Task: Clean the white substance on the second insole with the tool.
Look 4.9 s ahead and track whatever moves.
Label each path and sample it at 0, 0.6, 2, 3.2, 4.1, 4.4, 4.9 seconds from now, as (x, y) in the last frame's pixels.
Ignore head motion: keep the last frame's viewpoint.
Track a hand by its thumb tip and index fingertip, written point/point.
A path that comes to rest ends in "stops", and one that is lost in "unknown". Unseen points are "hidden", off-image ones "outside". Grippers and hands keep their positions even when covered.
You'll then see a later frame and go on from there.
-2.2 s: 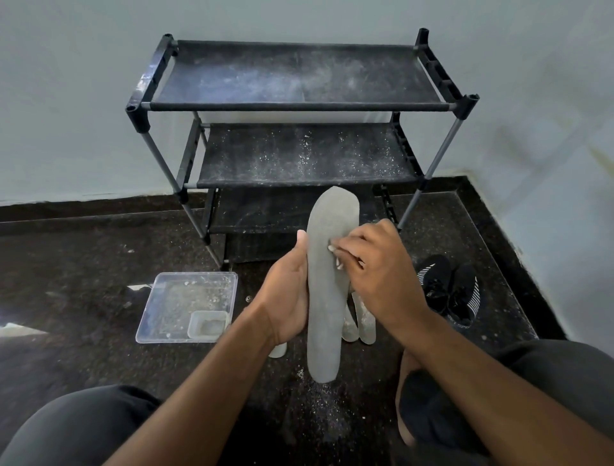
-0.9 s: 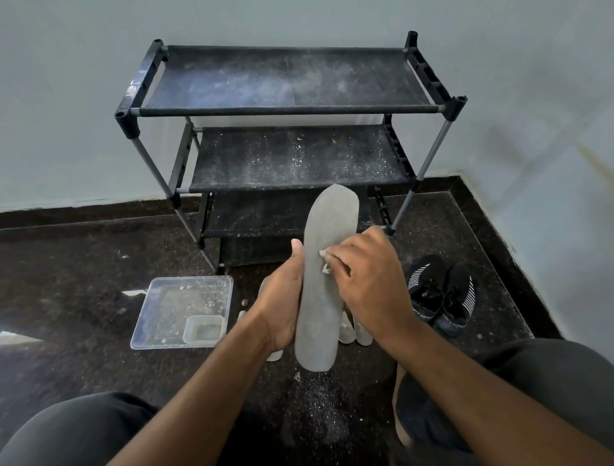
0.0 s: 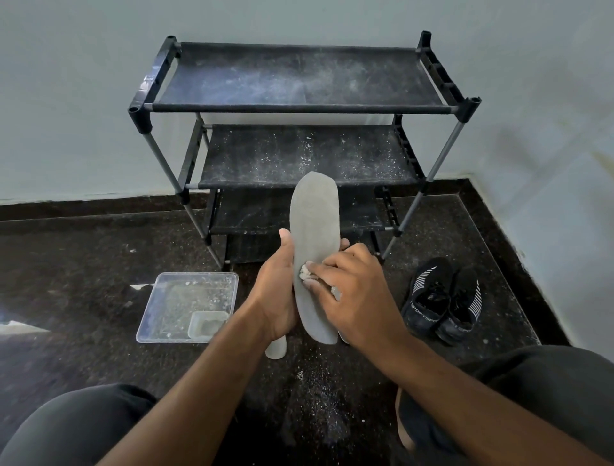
light grey insole: (316, 257) (328, 270) (309, 245) (306, 244) (322, 245) (334, 252) (324, 249)
small crumpled white wipe: (307, 274) (316, 274) (302, 299) (303, 290) (316, 278) (342, 249) (327, 262)
left hand: (284, 229)/(335, 247) (304, 239)/(344, 258) (281, 228)/(331, 253) (280, 223)/(342, 247) (294, 231)/(333, 251) (309, 238)/(350, 253) (300, 237)/(338, 254)
right hand: (308, 273)/(309, 266) (318, 266)/(318, 269) (306, 293)/(308, 303) (303, 278)/(306, 292) (322, 266)/(326, 276) (349, 240)/(346, 242) (334, 253)/(334, 258)

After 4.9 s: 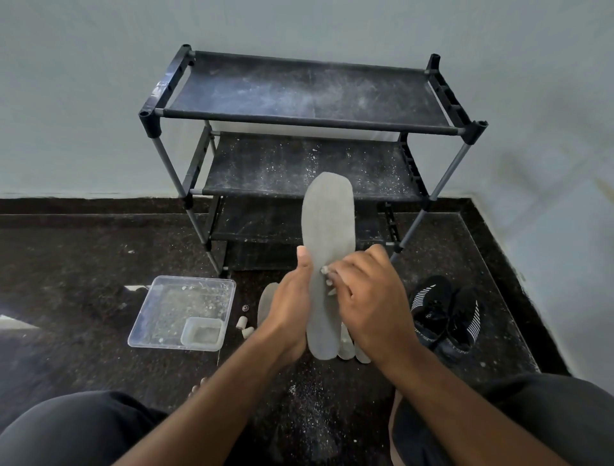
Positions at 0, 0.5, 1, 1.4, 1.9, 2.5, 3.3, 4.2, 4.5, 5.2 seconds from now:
light grey insole: (326, 263) (302, 246) (295, 238) (312, 252) (317, 251) (325, 252) (305, 249) (295, 246) (295, 250) (316, 255)
small crumpled white wipe: (328, 277) (311, 303) (306, 307) (307, 299) (301, 309) (308, 300) (304, 306) (304, 306) (307, 315) (315, 295)
left hand: (303, 249)/(340, 269) (274, 234)/(329, 255) (269, 228)/(336, 247) (282, 237)/(336, 258) (290, 243)/(340, 266) (301, 246)/(353, 267) (285, 243)/(337, 260) (277, 240)/(329, 251) (273, 243)/(326, 252) (287, 245)/(340, 265)
right hand: (336, 268)/(335, 273) (314, 292)/(319, 306) (307, 297)/(314, 308) (313, 289)/(315, 297) (306, 296)/(308, 304) (310, 291)/(313, 301) (308, 295)/(315, 309) (303, 297)/(310, 307) (305, 307)/(309, 314) (314, 294)/(314, 276)

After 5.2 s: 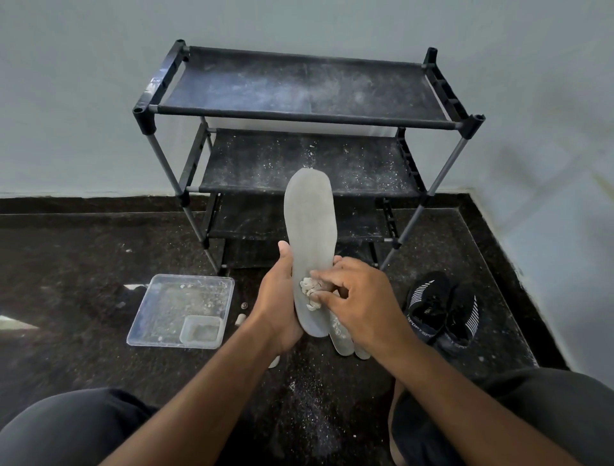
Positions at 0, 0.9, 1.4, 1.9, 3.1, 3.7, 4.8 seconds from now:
light grey insole: (313, 252) (324, 261) (335, 266) (324, 259) (338, 268) (322, 278) (338, 298)
small crumpled white wipe: (312, 291) (319, 278) (333, 265) (323, 271) (344, 246) (311, 279) (349, 250)
left hand: (284, 242)/(337, 261) (301, 252)/(336, 266) (312, 257)/(349, 277) (299, 248)/(337, 262) (322, 256)/(356, 269) (298, 242)/(340, 260) (325, 259)/(366, 285)
right hand: (311, 291)/(311, 273) (325, 279)/(324, 277) (339, 262)/(339, 266) (327, 269)/(333, 278) (346, 250)/(349, 249) (313, 279)/(321, 285) (349, 248)/(352, 257)

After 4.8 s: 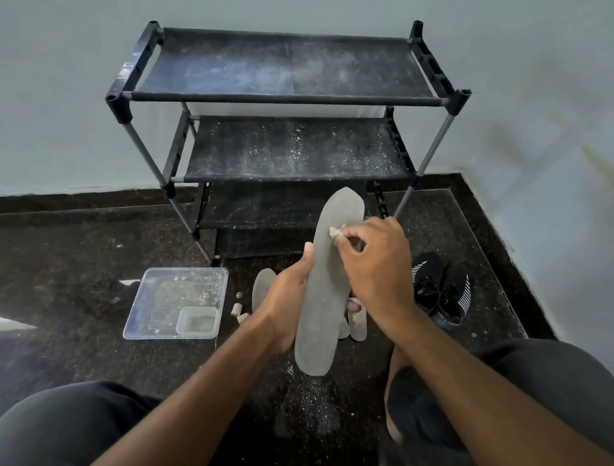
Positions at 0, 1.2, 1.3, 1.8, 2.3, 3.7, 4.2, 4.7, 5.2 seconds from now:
light grey insole: (326, 282) (310, 286) (314, 286) (317, 292) (312, 291) (323, 300) (318, 299) (322, 312) (324, 313)
small crumpled white wipe: (336, 233) (301, 265) (308, 259) (321, 241) (310, 251) (329, 234) (314, 249) (321, 239) (339, 226)
left hand: (311, 244)/(354, 267) (295, 234)/(337, 255) (298, 238)/(342, 257) (307, 239)/(351, 259) (301, 239)/(344, 256) (313, 241)/(356, 264) (311, 245)/(348, 259) (310, 244)/(351, 262) (315, 245)/(352, 265)
right hand: (335, 232)/(339, 241) (303, 266)/(305, 270) (312, 257)/(315, 263) (328, 242)/(329, 247) (313, 251)/(317, 261) (335, 237)/(335, 232) (321, 249)/(321, 249) (332, 243)/(330, 240) (348, 231)/(346, 224)

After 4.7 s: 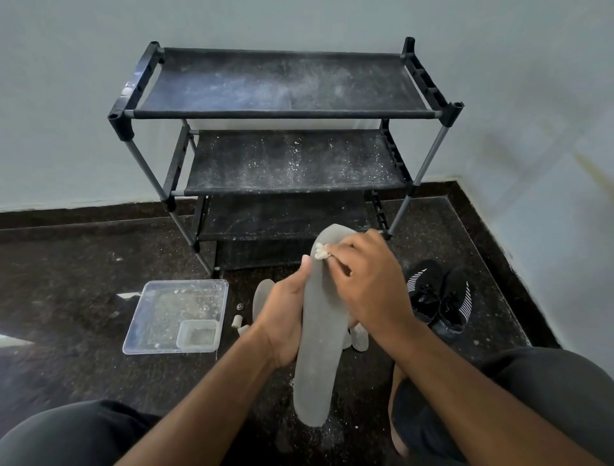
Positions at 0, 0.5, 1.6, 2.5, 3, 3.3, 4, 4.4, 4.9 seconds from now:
light grey insole: (324, 324) (326, 325) (325, 324) (313, 310) (306, 305) (308, 301) (304, 296) (308, 285) (314, 276)
small crumpled white wipe: (321, 251) (339, 238) (340, 239) (315, 262) (295, 285) (310, 279) (302, 284) (311, 269) (310, 265)
left hand: (311, 255)/(352, 273) (315, 256)/(353, 275) (313, 254)/(352, 272) (298, 248)/(335, 261) (286, 243)/(325, 263) (282, 241)/(325, 258) (276, 240)/(320, 254) (273, 238)/(319, 249) (281, 241)/(326, 253)
right hand: (333, 254)/(330, 251) (348, 242)/(346, 235) (349, 242)/(345, 234) (328, 261)/(319, 258) (301, 282)/(303, 293) (315, 275)/(315, 282) (304, 286)/(304, 284) (316, 271)/(319, 259) (316, 268)/(318, 260)

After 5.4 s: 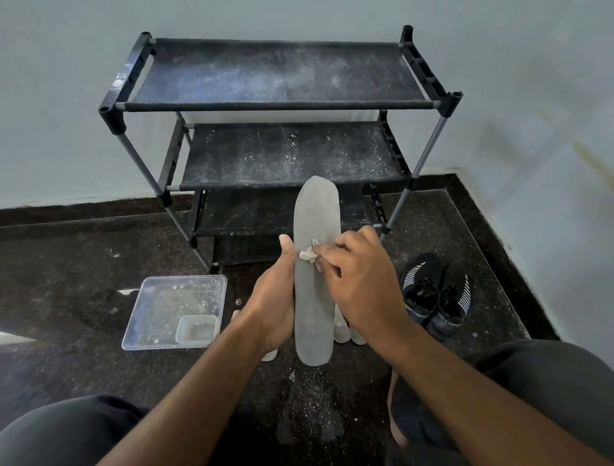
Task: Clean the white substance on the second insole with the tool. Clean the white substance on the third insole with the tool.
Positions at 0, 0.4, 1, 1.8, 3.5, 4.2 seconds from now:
light grey insole: (314, 271) (312, 269) (297, 261) (296, 303) stops
small crumpled white wipe: (311, 255) (304, 262) (297, 278) (314, 303) (342, 300) (341, 299)
darker grey powdered insole: (341, 328) (341, 328) (341, 328) (341, 328) (341, 328) (329, 247)
left hand: (284, 235)/(329, 249) (283, 235)/(326, 253) (263, 232)/(311, 248) (271, 278)/(296, 288) (316, 305)/(321, 304) (310, 291)/(320, 290)
right hand: (321, 250)/(321, 248) (314, 259)/(314, 256) (300, 278)/(301, 278) (310, 302)/(314, 314) (338, 299)/(345, 298) (336, 296)/(342, 294)

